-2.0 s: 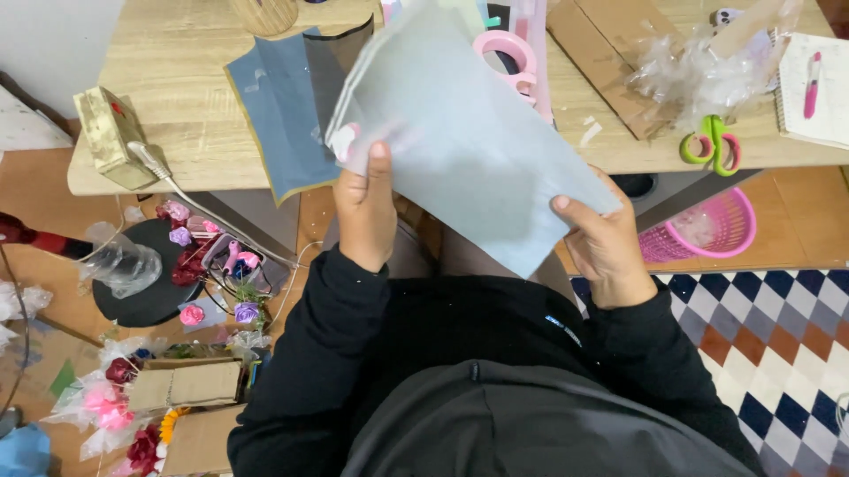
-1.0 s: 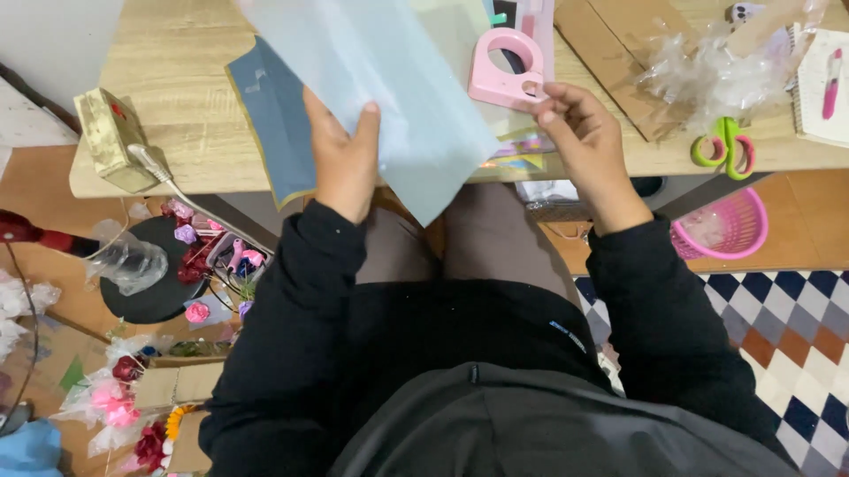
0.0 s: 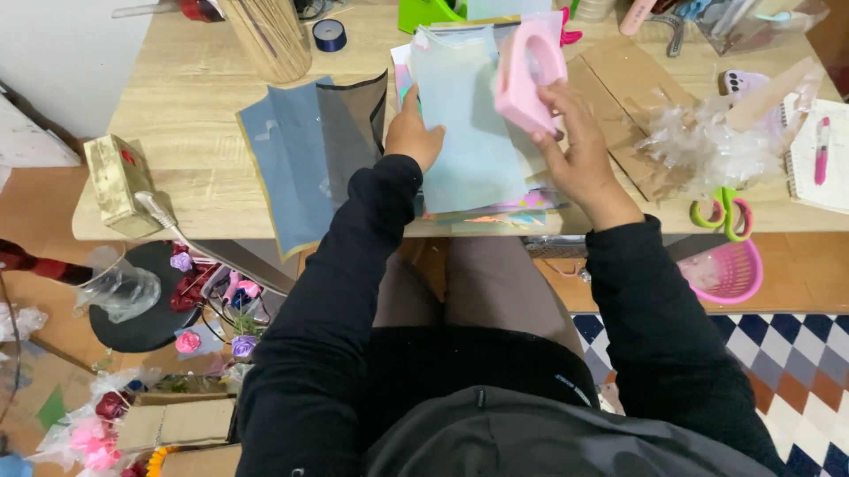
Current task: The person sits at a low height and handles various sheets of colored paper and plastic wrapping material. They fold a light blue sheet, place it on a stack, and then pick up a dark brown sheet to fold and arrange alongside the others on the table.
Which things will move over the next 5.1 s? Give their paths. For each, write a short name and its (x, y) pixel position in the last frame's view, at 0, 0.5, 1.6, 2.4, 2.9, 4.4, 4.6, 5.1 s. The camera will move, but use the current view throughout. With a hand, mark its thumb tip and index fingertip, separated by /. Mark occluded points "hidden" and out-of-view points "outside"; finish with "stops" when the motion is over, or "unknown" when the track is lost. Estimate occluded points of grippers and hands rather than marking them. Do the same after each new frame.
pink tape dispenser: (528, 80) (487, 137) (490, 146) stops
dark brown translucent sheet: (354, 133) (354, 133) (323, 165) (502, 115) (599, 198) (465, 292) (471, 264) (503, 290)
blue sheet with gold border: (299, 162) (299, 162) (289, 180) (312, 171) (311, 156) (344, 178) stops
left hand: (440, 125)/(409, 85) (329, 169)/(288, 135) (276, 235)/(265, 201) (312, 214)/(301, 187) (314, 186)/(283, 149) (452, 253)/(457, 236) (457, 268)/(464, 245) (484, 298)/(487, 279)
right hand: (534, 131)/(539, 95) (514, 166)/(509, 124) (350, 207)/(349, 203) (588, 78)/(589, 80) (691, 112)/(687, 106) (546, 228)/(602, 190) (496, 302)/(513, 261) (529, 272)/(534, 273)

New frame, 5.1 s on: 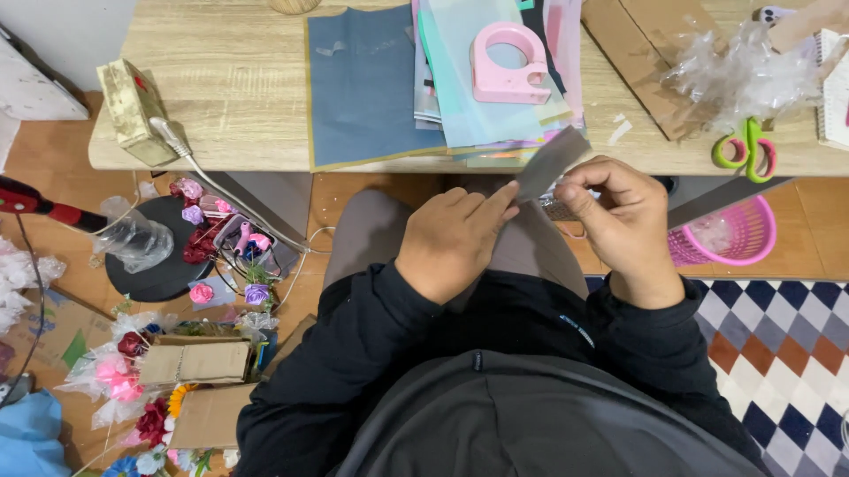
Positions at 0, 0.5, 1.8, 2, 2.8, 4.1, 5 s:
dark brown translucent sheet: (537, 179) (452, 197) (413, 161) (382, 158) (412, 196) (371, 92) (262, 122)
blue sheet with gold border: (369, 87) (369, 87) (369, 87) (369, 87) (369, 87) (398, 121) (342, 146)
left hand: (509, 207)/(514, 187) (410, 169)/(427, 162) (358, 134)/(376, 125) (323, 142)/(339, 124) (331, 168)/(349, 161) (368, 131)/(341, 112) (275, 171)/(271, 149)
right hand: (555, 187)/(560, 189) outside (675, 119)/(818, 8) (704, 78)/outside (491, 112)/(504, 72) (390, 206)/(363, 156) (434, 98)/(433, 74)

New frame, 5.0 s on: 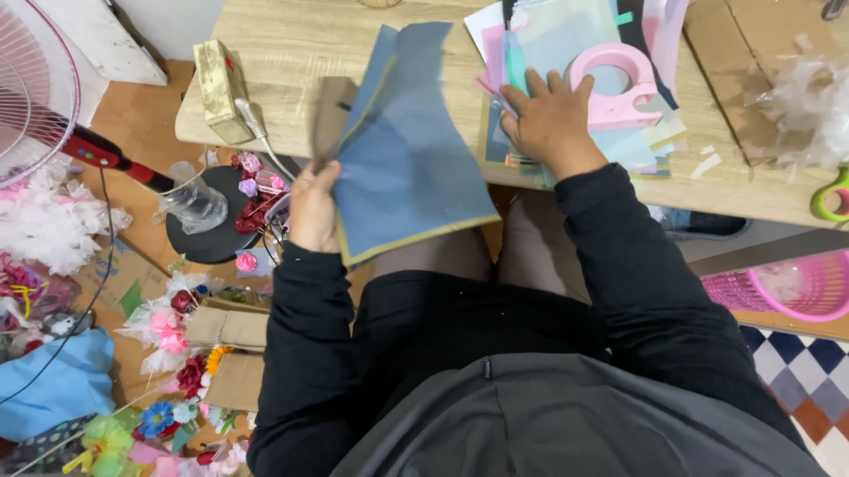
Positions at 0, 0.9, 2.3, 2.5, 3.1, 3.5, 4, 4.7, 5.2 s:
dark brown translucent sheet: (332, 117) (470, 180) hidden hidden hidden hidden (385, 138) (432, 114) (418, 122)
blue sheet with gold border: (405, 148) (542, 238) (439, 183) (460, 179) (492, 192) (483, 191) (514, 198) (480, 141) (449, 198)
left hand: (338, 166)/(336, 144) (475, 234)/(484, 202) (350, 181)/(374, 165) (375, 179)/(401, 169) (404, 182)/(428, 169) (406, 185)/(424, 176) (396, 188)/(408, 176) (402, 148)/(419, 88) (427, 118)/(468, 94)
right hand: (502, 109)/(504, 84) (502, 192)/(514, 156) outside outside outside outside (605, 166)/(650, 110) (507, 131)/(515, 107) (478, 156)/(467, 134)

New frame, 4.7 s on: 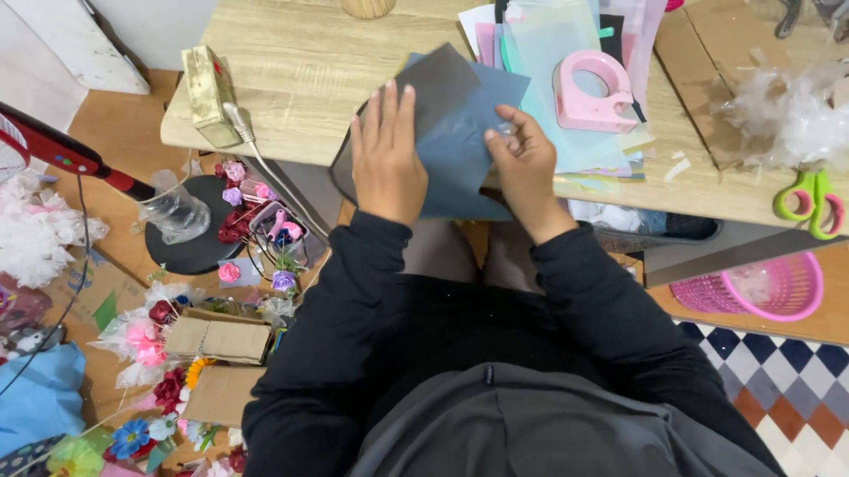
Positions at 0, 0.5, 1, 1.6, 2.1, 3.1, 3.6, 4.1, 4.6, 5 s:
dark brown translucent sheet: (418, 113) (404, 122) (371, 110) (371, 110) (371, 110) (371, 110) (379, 90) (475, 132) (480, 118) (428, 127)
blue sheet with gold border: (464, 139) (435, 196) (433, 195) (433, 195) (433, 195) (433, 195) (442, 165) (500, 245) (541, 245) (473, 284)
left hand: (388, 146)/(405, 87) (413, 120)/(452, 96) (442, 133)/(431, 99) (463, 135)/(421, 83) (462, 134)/(421, 84) (423, 112)/(424, 98) (397, 88)/(402, 60) (444, 161)/(450, 135) (440, 170)/(456, 157) (396, 213)/(416, 191)
right hand: (491, 131)/(498, 108) (463, 156)/(452, 135) (467, 149)/(463, 139) (476, 153)/(474, 162) (488, 175)/(486, 191) (839, 103)/(828, 101) outside (523, 226)/(530, 204) (591, 197)/(599, 181) (501, 259)/(508, 200)

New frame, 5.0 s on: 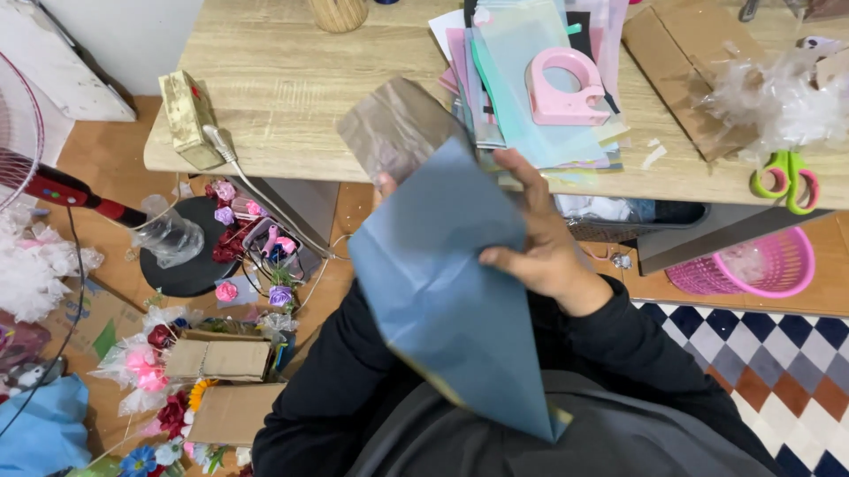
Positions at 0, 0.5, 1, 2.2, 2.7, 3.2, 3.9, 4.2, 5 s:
pink tape dispenser: (566, 89) (566, 89) (566, 89) (566, 89) (606, 43) outside (554, 52) (547, 55) (562, 20)
dark brown translucent sheet: (402, 135) (438, 167) (452, 116) hidden hidden outside (538, 17) stops
blue sheet with gold border: (458, 285) (562, 252) (497, 219) (465, 51) (533, 60) (534, 55) (533, 38) (533, 37) (546, 17)
left hand: (377, 221)/(396, 198) (407, 178)/(434, 146) (429, 180)/(454, 163) (392, 66)/(400, 50) (483, 80)/(464, 61) (482, 83)/(464, 58) (491, 62)/(452, 37) (491, 85)/(466, 24) (493, 74)/(489, 27)
right hand: (478, 258)/(480, 200) (544, 152)/(547, 151) (534, 156)/(542, 159) (583, 143)/(585, 109) (580, 112)/(573, 74) (643, 53)/outside (545, 131)/(537, 88) (540, 134)/(534, 95) (585, 66)/(620, 47)

